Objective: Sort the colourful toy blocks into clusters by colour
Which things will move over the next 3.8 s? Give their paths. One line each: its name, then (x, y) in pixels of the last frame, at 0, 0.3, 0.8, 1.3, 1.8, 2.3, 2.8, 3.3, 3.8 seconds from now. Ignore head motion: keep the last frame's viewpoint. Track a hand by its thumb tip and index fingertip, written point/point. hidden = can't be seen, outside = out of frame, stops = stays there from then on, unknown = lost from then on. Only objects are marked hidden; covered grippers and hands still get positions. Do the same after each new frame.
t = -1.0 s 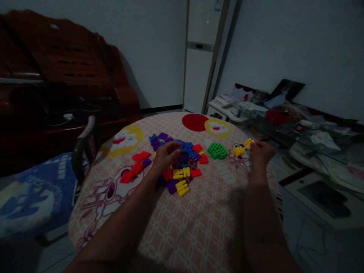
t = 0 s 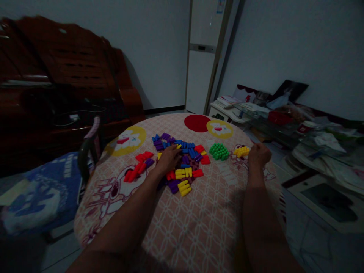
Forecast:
yellow toy block: (179, 147) (177, 145) (195, 145) (222, 144) (249, 155) (247, 154) hidden hidden hidden
yellow toy block: (159, 155) (159, 155) (159, 155) (159, 155) (159, 155) (161, 156) (162, 156) (190, 156) (198, 155)
left hand: (180, 156)/(182, 152) (178, 154)/(181, 153) (190, 156)/(196, 153) (190, 156)/(194, 154) (189, 156)/(192, 154) (172, 146)/(175, 143) (163, 158)/(163, 157) (193, 153)/(189, 153) (195, 156)/(198, 151)
right hand: (255, 147)/(253, 145) (248, 140)/(245, 137) (200, 142)/(199, 147) (226, 142)/(224, 141) (256, 155)/(254, 154) (254, 152)/(251, 150) (256, 145)/(254, 142) (192, 157)/(188, 152) (200, 153)/(200, 153)

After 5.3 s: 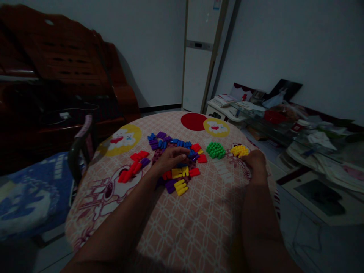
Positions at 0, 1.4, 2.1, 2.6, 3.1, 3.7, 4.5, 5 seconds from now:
yellow toy block: (176, 173) (184, 157) (230, 147) (244, 156) stops
yellow toy block: (181, 187) (181, 187) (181, 187) (181, 187) (181, 187) (181, 187) (179, 187) (200, 159)
yellow toy block: (185, 171) (185, 171) (185, 171) (185, 171) (185, 171) (185, 171) (184, 161) (184, 163)
left hand: (189, 157)/(190, 154) (189, 162)/(188, 155) (191, 158)/(191, 154) (191, 159)/(191, 156) (190, 159)/(190, 156) (182, 159)/(182, 159) (182, 160)/(184, 160) (182, 162)/(185, 160)
right hand: (241, 156)/(248, 156) (188, 156)/(188, 162) (236, 150)/(233, 148) (252, 158)/(247, 157) (243, 163)/(248, 165) unknown

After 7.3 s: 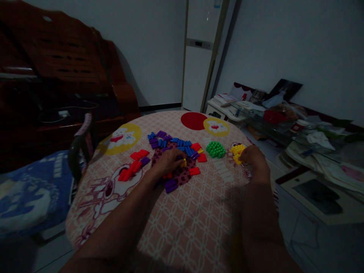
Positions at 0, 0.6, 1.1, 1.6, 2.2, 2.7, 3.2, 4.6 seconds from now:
yellow toy block: (184, 162) (185, 162) (186, 160) (216, 144) (234, 150) hidden hidden hidden
yellow toy block: hidden hidden hidden hidden hidden (166, 163) hidden (175, 162)
left hand: (183, 161)/(185, 161) (184, 160)/(186, 160) (186, 157)/(185, 157) (186, 154)/(185, 153) (184, 154)/(184, 153) (170, 151)/(170, 150) (174, 166)/(173, 162) (181, 158)/(177, 156)
right hand: (240, 159)/(243, 157) (239, 150)/(240, 151) (187, 160)/(186, 160) (218, 144)/(216, 144) (234, 152)/(234, 151) (217, 144)/(215, 146) (197, 153)/(199, 155) (193, 152)/(195, 153)

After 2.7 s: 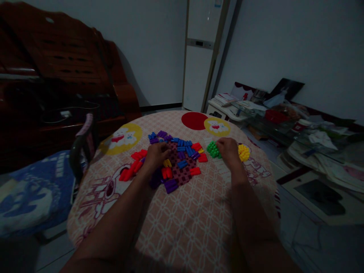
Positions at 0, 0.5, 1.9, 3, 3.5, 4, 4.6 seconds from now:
yellow toy block: (167, 163) hidden (176, 163) (176, 162) (176, 162) (177, 162) (185, 157)
yellow toy block: (201, 151) (199, 152) (194, 151) (250, 154) (249, 155) (248, 155) hidden
left hand: (170, 151)/(171, 150) (175, 166)/(173, 162) (182, 158)/(178, 156) (180, 158)/(178, 157) (180, 159)/(178, 157) (181, 158)/(179, 156) (185, 154)/(182, 152)
right hand: (217, 144)/(216, 146) (198, 153)/(200, 155) (194, 152)/(196, 153) (256, 152)/(259, 154) unknown

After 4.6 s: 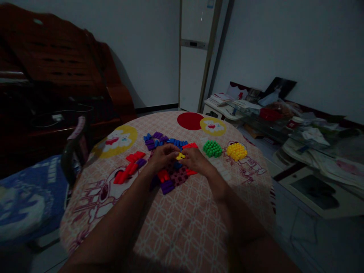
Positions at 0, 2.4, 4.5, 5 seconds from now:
red toy block: (164, 176) (164, 176) (247, 164) (251, 164)
red toy block: (130, 170) (130, 170) hidden (194, 161)
right hand: (179, 161)/(181, 161) (190, 171)/(188, 166) (247, 165)/(248, 165) (251, 167)/(251, 167)

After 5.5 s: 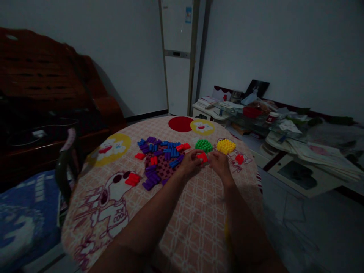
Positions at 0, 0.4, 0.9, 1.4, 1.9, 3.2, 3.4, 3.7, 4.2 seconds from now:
red toy block: (201, 158) (202, 155) (236, 156) (235, 159) hidden hidden hidden hidden hidden
red toy block: (187, 146) (187, 146) (187, 146) (187, 146) (186, 147) (208, 159) (232, 159) (234, 160) hidden
left hand: (205, 161)/(203, 154) (203, 153)/(201, 155) (200, 156)/(199, 154) (198, 159)/(201, 158) (189, 158)/(190, 153) (201, 161)/(202, 155) (197, 158)/(198, 153) (198, 159)/(198, 155) (188, 154)/(191, 150)
right hand: (210, 154)/(208, 154) (204, 156)/(203, 154) (240, 155)/(239, 156) (239, 158)/(241, 157) (219, 154)/(218, 155) (213, 157)/(214, 160) (235, 157)/(235, 158) (238, 160)/(238, 161) (229, 156)/(229, 157)

